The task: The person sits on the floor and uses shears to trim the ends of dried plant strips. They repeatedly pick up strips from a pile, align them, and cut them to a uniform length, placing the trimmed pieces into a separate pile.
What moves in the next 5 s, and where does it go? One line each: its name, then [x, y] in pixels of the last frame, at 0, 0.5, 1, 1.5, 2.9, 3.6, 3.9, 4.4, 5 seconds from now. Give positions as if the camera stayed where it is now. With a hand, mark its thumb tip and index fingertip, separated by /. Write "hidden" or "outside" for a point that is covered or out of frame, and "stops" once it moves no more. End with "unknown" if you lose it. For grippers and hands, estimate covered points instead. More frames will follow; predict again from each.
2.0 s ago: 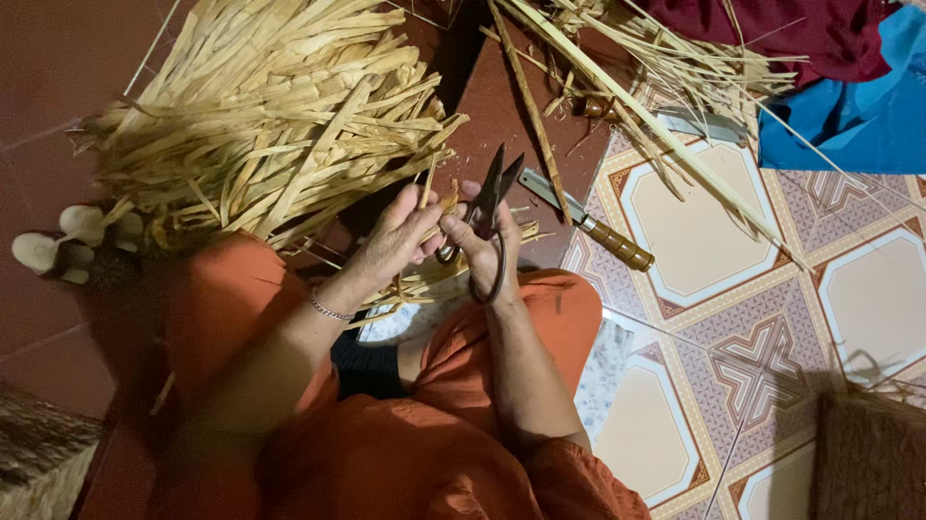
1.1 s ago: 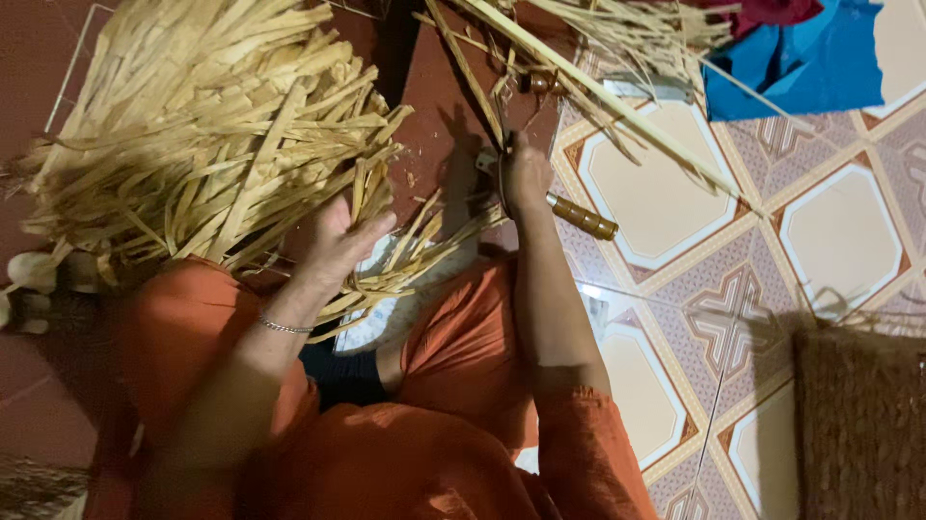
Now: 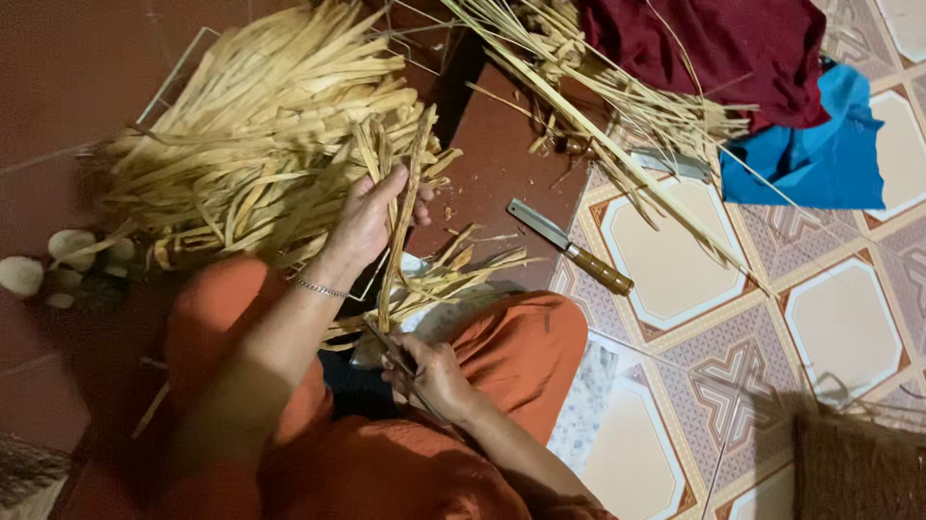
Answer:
black metal shears: [405, 368] [456, 285] [476, 258] [510, 258] [607, 280] [639, 258] [608, 265] [606, 266] [646, 322]
knife with yellow-brown wooden handle: [570, 248] [570, 248] [570, 248] [570, 248] [570, 248] [570, 248] [572, 245] [592, 244] [644, 287]
bundle of long dried plant strips: [385, 231] [371, 252] [387, 271] [384, 273] [392, 296] [385, 273] [414, 311] [404, 254] [431, 269]
single brownish dried plant strip: [404, 217] [354, 292] [361, 313] [366, 318] hidden hidden hidden hidden hidden
left hand: [401, 168]/[419, 177] [413, 203]/[418, 207] [437, 228]/[431, 235] [430, 230]/[434, 206] [450, 283]/[434, 272] [408, 272]/[401, 258] [444, 317]/[448, 294] [430, 244]/[430, 229] [464, 255]/[468, 240]
right hand: [392, 365]/[384, 344] [473, 275]/[444, 267] [479, 255]/[458, 249] [536, 240]/[494, 241] [643, 270]/[625, 259] [621, 243]/[629, 240] [594, 264]/[602, 252] [602, 270]/[615, 263] [630, 310]/[647, 309]

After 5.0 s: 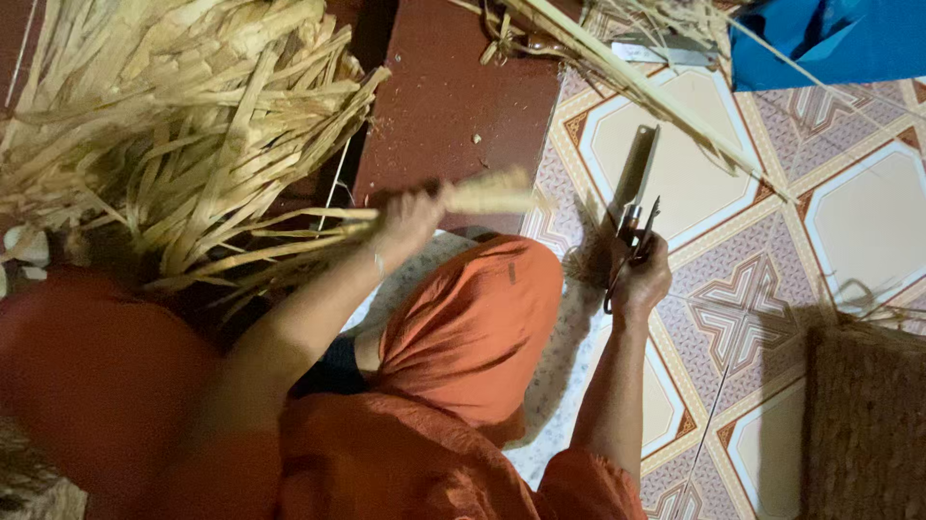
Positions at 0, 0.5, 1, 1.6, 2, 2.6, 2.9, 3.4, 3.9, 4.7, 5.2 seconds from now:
black metal shears: [637, 251] [621, 253] [614, 254] [611, 252] [558, 233] stops
knife with yellow-brown wooden handle: [631, 212] [620, 212] [614, 215] [614, 215] [607, 215] stops
bundle of long dried plant strips: [391, 220] [412, 206] [343, 217] [344, 231] [333, 228] [330, 214] [300, 191] [316, 166] [335, 184] [353, 197] [349, 195]
left hand: [425, 199]/[429, 181] [451, 187]/[452, 183] [349, 221]/[348, 167] [365, 223]/[345, 189] [360, 225]/[359, 218] [355, 216]/[366, 209] [332, 193]/[338, 174] [339, 179]/[348, 158] [354, 208]/[365, 198] [357, 214]/[373, 197] [336, 192]/[340, 174]
right hand: [618, 240]/[637, 236] [603, 245]/[624, 240] [599, 248]/[620, 240] [594, 246]/[619, 240] [570, 236]/[580, 223] [462, 215]/[463, 177] [386, 144]/[378, 138] [385, 121]/[379, 113] [369, 135]/[374, 131] [371, 146]/[372, 138] [383, 127]/[377, 121]

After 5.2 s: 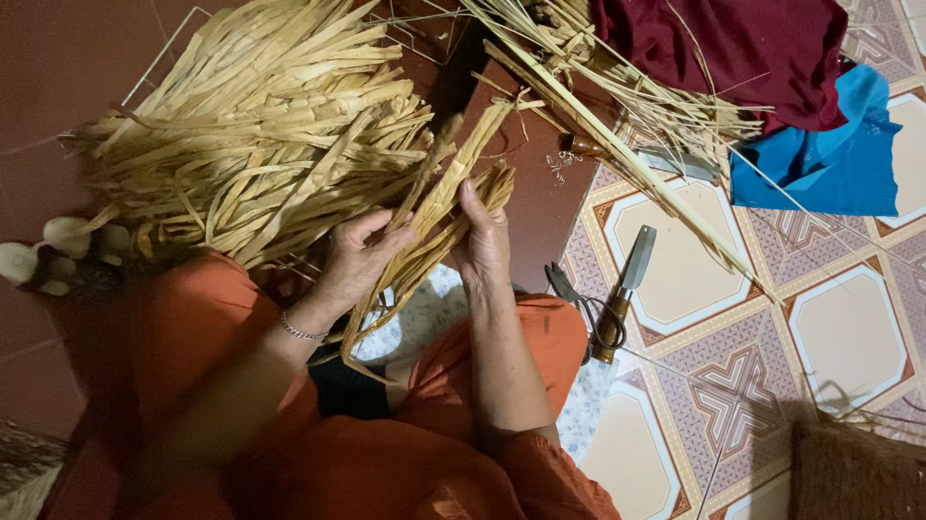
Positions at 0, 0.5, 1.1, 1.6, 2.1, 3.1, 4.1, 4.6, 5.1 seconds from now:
black metal shears: [582, 299] [582, 299] [582, 299] [582, 299] [582, 299] [582, 299] [582, 299] [582, 299] [522, 234]
knife with yellow-brown wooden handle: [624, 293] [624, 293] [624, 293] [624, 293] [624, 293] [633, 294] [557, 181] stops
bundle of long dried plant strips: [428, 238] [433, 242] [452, 249] [636, 248] [656, 305] [682, 377] stops
left hand: [409, 234]/[415, 219] [413, 239]/[421, 215] [413, 268]/[414, 253] [357, 270]/[357, 228] [376, 279]/[381, 250] [399, 279]/[400, 257] [389, 252]/[390, 236] [412, 189]/[409, 168] [407, 171]/[411, 159]
right hand: [464, 187]/[458, 181] [478, 178]/[467, 176] [544, 178]/[531, 176] [853, 265]/[829, 244] unknown

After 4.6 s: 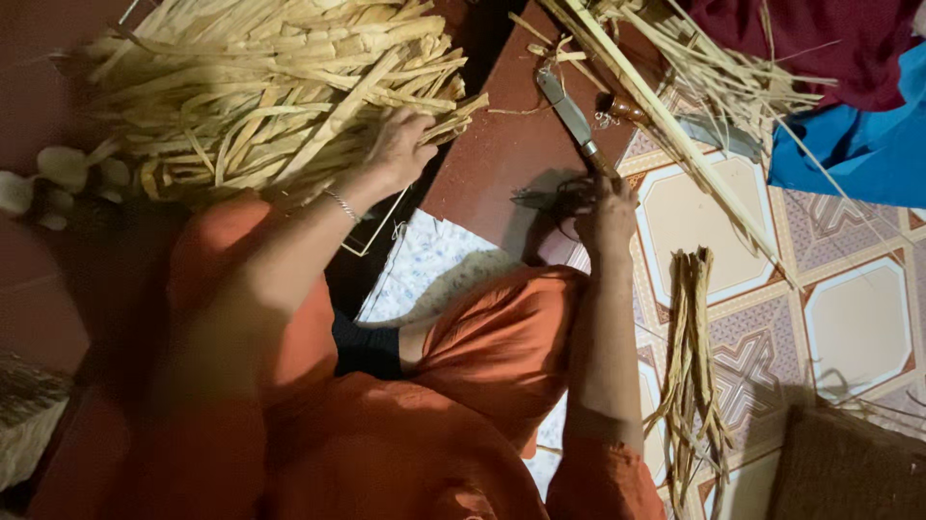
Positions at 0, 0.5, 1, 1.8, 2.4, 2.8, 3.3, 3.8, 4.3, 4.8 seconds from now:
black metal shears: [558, 201] [548, 201] [514, 169] [522, 171] [470, 184] [473, 188] [500, 180] [524, 165] [524, 168] [542, 172]
small bunch of dried plant strips: [405, 133] [400, 136] [412, 174] [425, 173] [413, 174] [419, 183] [418, 187] [371, 114] [435, 135] [443, 168]
left hand: [439, 145]/[436, 120] [438, 125]/[443, 112] [458, 172]/[455, 152] [464, 155]/[469, 147] [452, 150]/[449, 146] [453, 152]/[455, 154] [450, 148]/[448, 156] [406, 93]/[402, 84] [470, 142]/[461, 138] [473, 174]/[467, 176]
right hand: [579, 210]/[590, 186] [548, 219]/[571, 186] [480, 167]/[504, 141] [498, 168]/[493, 153] [460, 191]/[463, 158] [463, 193]/[457, 168] [499, 183]/[476, 179] [511, 155]/[504, 164] [489, 169]/[504, 147] [491, 177]/[516, 146]

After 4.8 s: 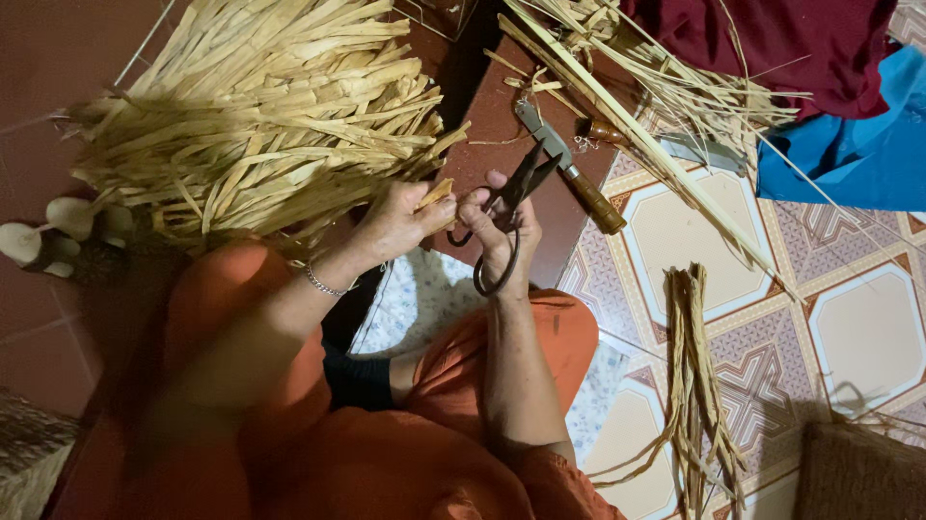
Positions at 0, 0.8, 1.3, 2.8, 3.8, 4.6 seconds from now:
black metal shears: [508, 205] [472, 207] [460, 221] [456, 213] [522, 211] [510, 209]
small bunch of dried plant strips: [422, 202] [411, 179] [409, 178] [412, 179] [341, 130] [414, 153]
left hand: [452, 206]/[447, 208] [443, 192]/[439, 195] [442, 189]/[438, 192] [439, 191]/[436, 198] [373, 102]/[378, 124] [441, 162]/[434, 152]
right hand: [468, 209]/[490, 178] [466, 208]/[448, 207] [458, 222]/[450, 203] [458, 218]/[435, 210] [503, 197]/[509, 190] [486, 201]/[500, 189]

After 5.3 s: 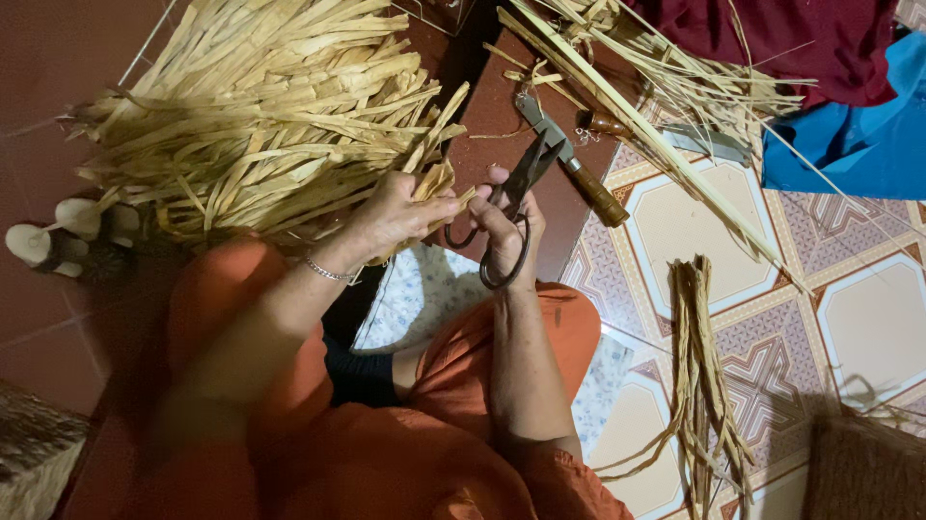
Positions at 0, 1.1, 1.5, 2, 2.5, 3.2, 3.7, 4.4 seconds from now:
black metal shears: [511, 202] [460, 216] [531, 205] [519, 206] [514, 201] [504, 209] [455, 219] [451, 222]
small bunch of dried plant strips: [425, 188] [414, 169] [362, 129] [416, 144] [423, 155] [423, 200] [400, 185] [394, 182]
left hand: [454, 208]/[446, 202] [444, 180]/[435, 187] [386, 118]/[389, 142] [437, 140]/[425, 134] [447, 160]/[437, 157] [454, 208]/[453, 199] [433, 180]/[434, 185] [430, 177]/[421, 193]
right hand: [480, 199]/[492, 174] [459, 220]/[444, 213] [559, 188]/[513, 186] [540, 185]/[502, 186] [487, 191]/[497, 179] [470, 206]/[484, 180] [451, 218]/[441, 200] [448, 224]/[437, 199]

